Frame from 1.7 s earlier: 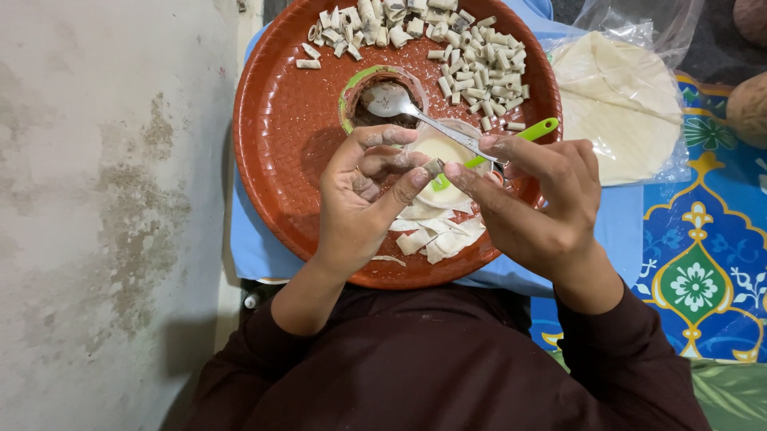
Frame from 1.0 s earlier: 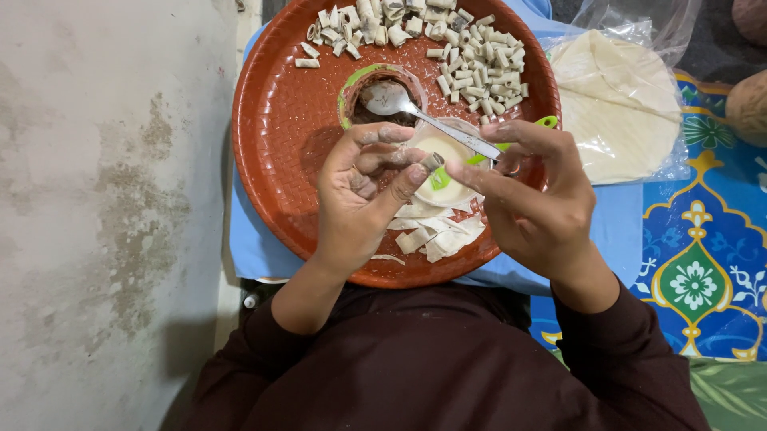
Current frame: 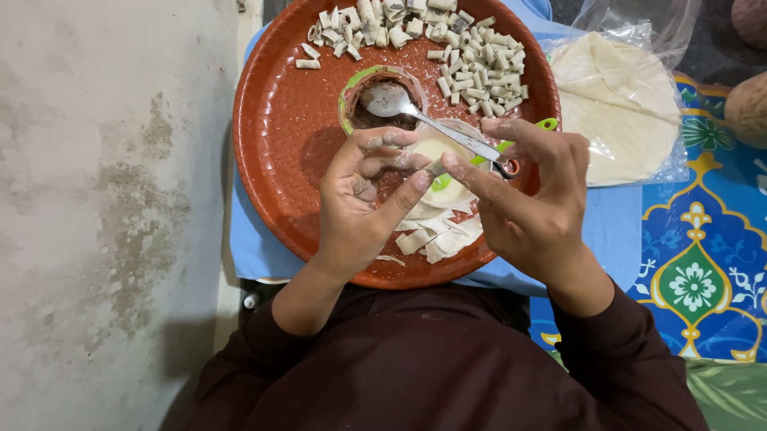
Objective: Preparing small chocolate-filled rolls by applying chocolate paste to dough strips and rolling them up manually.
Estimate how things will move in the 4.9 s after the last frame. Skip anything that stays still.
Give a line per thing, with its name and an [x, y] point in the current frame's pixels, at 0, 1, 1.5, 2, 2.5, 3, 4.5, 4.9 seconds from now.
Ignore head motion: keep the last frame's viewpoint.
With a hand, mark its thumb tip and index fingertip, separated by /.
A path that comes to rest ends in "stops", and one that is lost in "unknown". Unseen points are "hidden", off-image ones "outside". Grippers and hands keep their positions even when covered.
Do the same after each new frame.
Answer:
small filled dough roll: [434, 168] [450, 175] [518, 66] hidden hidden hidden hidden hidden
left hand: [424, 184]/[406, 139] [436, 190]/[416, 133] [367, 132]/[350, 97] [316, 113]/[302, 92] [391, 221]/[389, 221] [409, 232]/[394, 200] [394, 211]/[395, 205] [387, 221]/[388, 216]
right hand: [481, 169]/[447, 161] [454, 194]/[488, 108] [531, 61]/outside [549, 24]/outside [599, 70]/[620, 54] [599, 71]/[614, 53] [603, 72]/[619, 55] [620, 86]/[652, 64]

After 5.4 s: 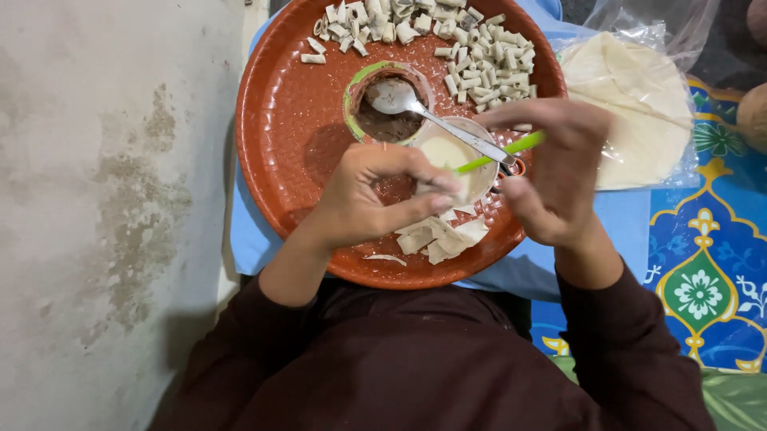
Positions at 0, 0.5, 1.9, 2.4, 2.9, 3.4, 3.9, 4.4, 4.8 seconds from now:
pale dough strip: [440, 188] [446, 159] [365, 103] [342, 85] [342, 80] [351, 74] [368, 73] [372, 70] [377, 69]
metal spoon: [434, 119] [434, 119] [436, 144] [449, 91] [455, 97] [488, 52] [481, 60] [495, 52] [495, 52]
left hand: [446, 207]/[451, 190] [428, 173]/[428, 162] [368, 121]/[363, 91] [363, 117]/[320, 67] [361, 119]/[322, 60] [365, 119]/[336, 58] [372, 122]/[352, 55] [384, 119]/[371, 63] [387, 119]/[375, 66]
right hand: [510, 179]/[546, 112] [469, 167]/[463, 123] [477, 158]/[431, 148] [453, 100]/[454, 96] [452, 100]/[452, 108] [564, 18]/[539, 22] [540, 34]/[524, 40] [561, 25]/[538, 21] [563, 23]/[543, 19]

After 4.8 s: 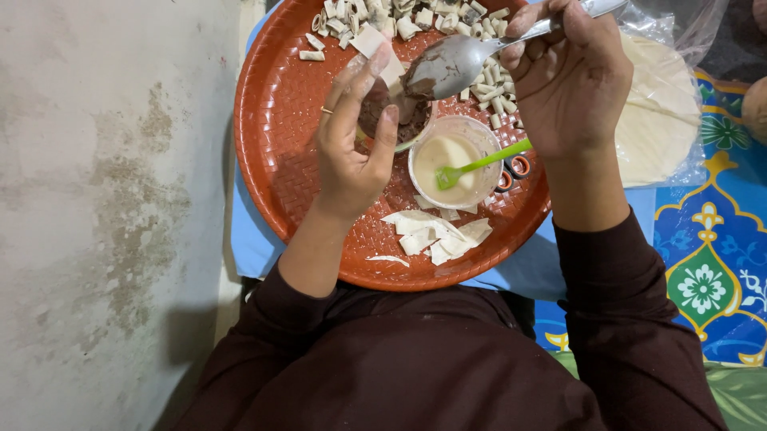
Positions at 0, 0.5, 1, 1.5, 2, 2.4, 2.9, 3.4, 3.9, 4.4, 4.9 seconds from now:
pale dough strip: [382, 59] [388, 66] [391, 65] [388, 75] [364, 69] [368, 70] [402, 84] [435, 104] [442, 104] stops
metal spoon: [506, 42] [503, 58] [497, 55] [505, 53] [453, 63] stops
left hand: [392, 111]/[381, 55] [397, 109]/[374, 50] [397, 111]/[374, 51] [394, 113]/[362, 41] [363, 127]/[341, 46] [366, 127]/[343, 46] [390, 129]/[384, 51] [410, 146]/[427, 70] [424, 149]/[440, 83] [427, 147]/[446, 88] [432, 146]/[451, 89]
right hand: [579, 12]/[558, 7] [563, 10]/[545, 5] [552, 10]/[529, 6] [562, 8]/[549, 3] [463, 70]/[471, 44] [487, 55]/[524, 11] [466, 89]/[493, 80] [440, 137]/[447, 141] [456, 125]/[468, 122] [452, 122]/[467, 131] [445, 128]/[465, 127]

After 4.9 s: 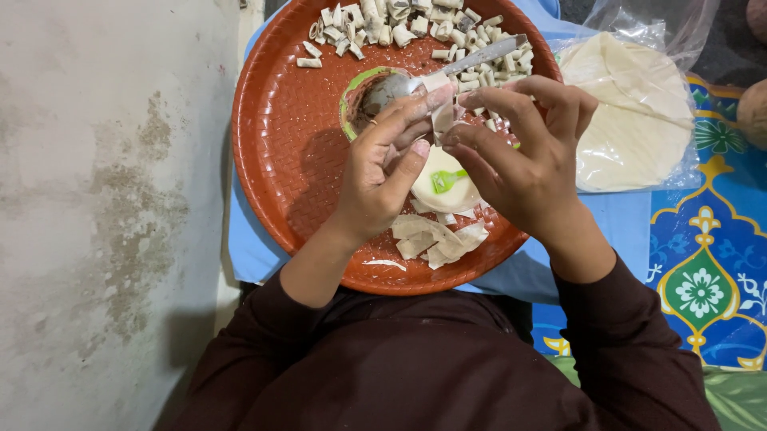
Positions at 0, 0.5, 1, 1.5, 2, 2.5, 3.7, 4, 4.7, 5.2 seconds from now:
pale dough strip: [441, 109] [445, 114] [444, 113] [449, 115] [453, 113] [456, 118] [456, 163] [456, 168] [462, 190] [474, 189]
left hand: [426, 149]/[445, 93] [426, 158]/[447, 105] [426, 161]/[447, 101] [429, 163]/[451, 106] [430, 166]/[450, 113] [433, 167]/[446, 100] [454, 179]/[415, 71] [455, 187]/[401, 79] [456, 199]/[446, 121] [460, 186]/[450, 98]
right hand: [440, 131]/[458, 130] [450, 131]/[462, 130] [444, 127]/[458, 129] [447, 128]/[465, 129] [446, 132]/[463, 127] [456, 129]/[468, 132] [466, 180]/[454, 149] [459, 180]/[448, 163] [458, 200]/[461, 174] [464, 211]/[482, 170]

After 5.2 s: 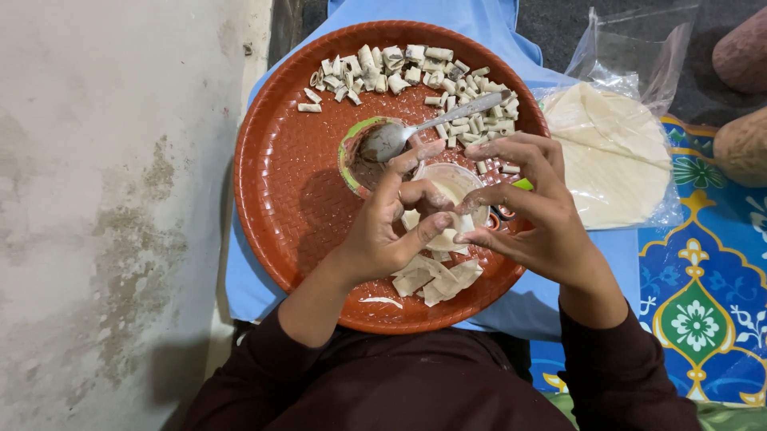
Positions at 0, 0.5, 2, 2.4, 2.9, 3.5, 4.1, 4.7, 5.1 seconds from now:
pale dough strip: [461, 224] [461, 223] [439, 218] [421, 229] [409, 235] stops
green silicone brush: [509, 190] [509, 190] [509, 190] [483, 193] [488, 200] [500, 199] [491, 201] [488, 202] [489, 192]
left hand: [448, 222]/[436, 143] [448, 224]/[449, 176] [429, 229]/[398, 164] [412, 236]/[386, 194] [405, 239]/[380, 204] [404, 235]/[381, 200] [403, 236]/[379, 199] [402, 235]/[380, 200] [401, 247]/[373, 204]
right hand: [453, 244]/[468, 206] [456, 246]/[466, 208] [517, 181]/[595, 121] [501, 186]/[529, 149] [514, 194]/[500, 191] [538, 180]/[525, 182] [526, 177]/[514, 181] [520, 179]/[514, 179] [498, 207]/[541, 189]

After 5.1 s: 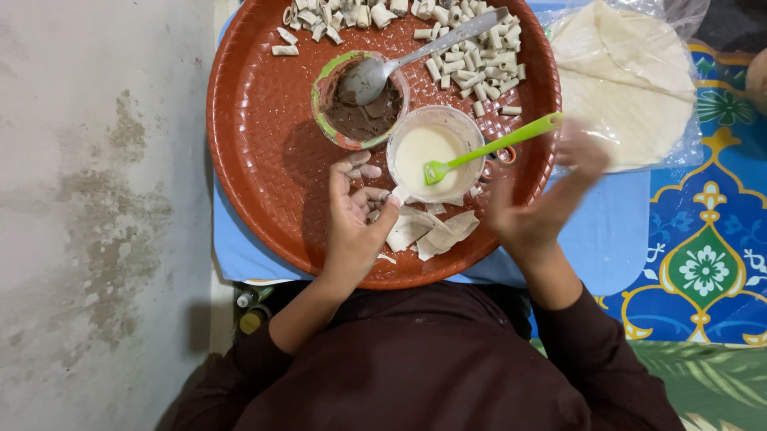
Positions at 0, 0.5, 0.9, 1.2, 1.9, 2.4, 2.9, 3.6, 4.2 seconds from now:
pale dough strip: [399, 194] [392, 200] [397, 200] [397, 202] [399, 200] [402, 193] [405, 196] [410, 195] [415, 194]
left hand: [396, 207]/[365, 160] [397, 209]/[356, 154] [390, 205]/[356, 153] [383, 209]/[361, 163] [394, 207]/[361, 163] [401, 202]/[367, 161] [403, 205]/[373, 166] [401, 190]/[398, 169] [401, 193]/[392, 167]
right hand: [503, 162]/[553, 140] [389, 203]/[402, 188] [398, 205]/[409, 188] [400, 208]/[407, 189] [399, 210]/[404, 191] [400, 209]/[406, 186] [409, 202]/[413, 190] [427, 192]/[427, 195] [432, 192]/[430, 197]

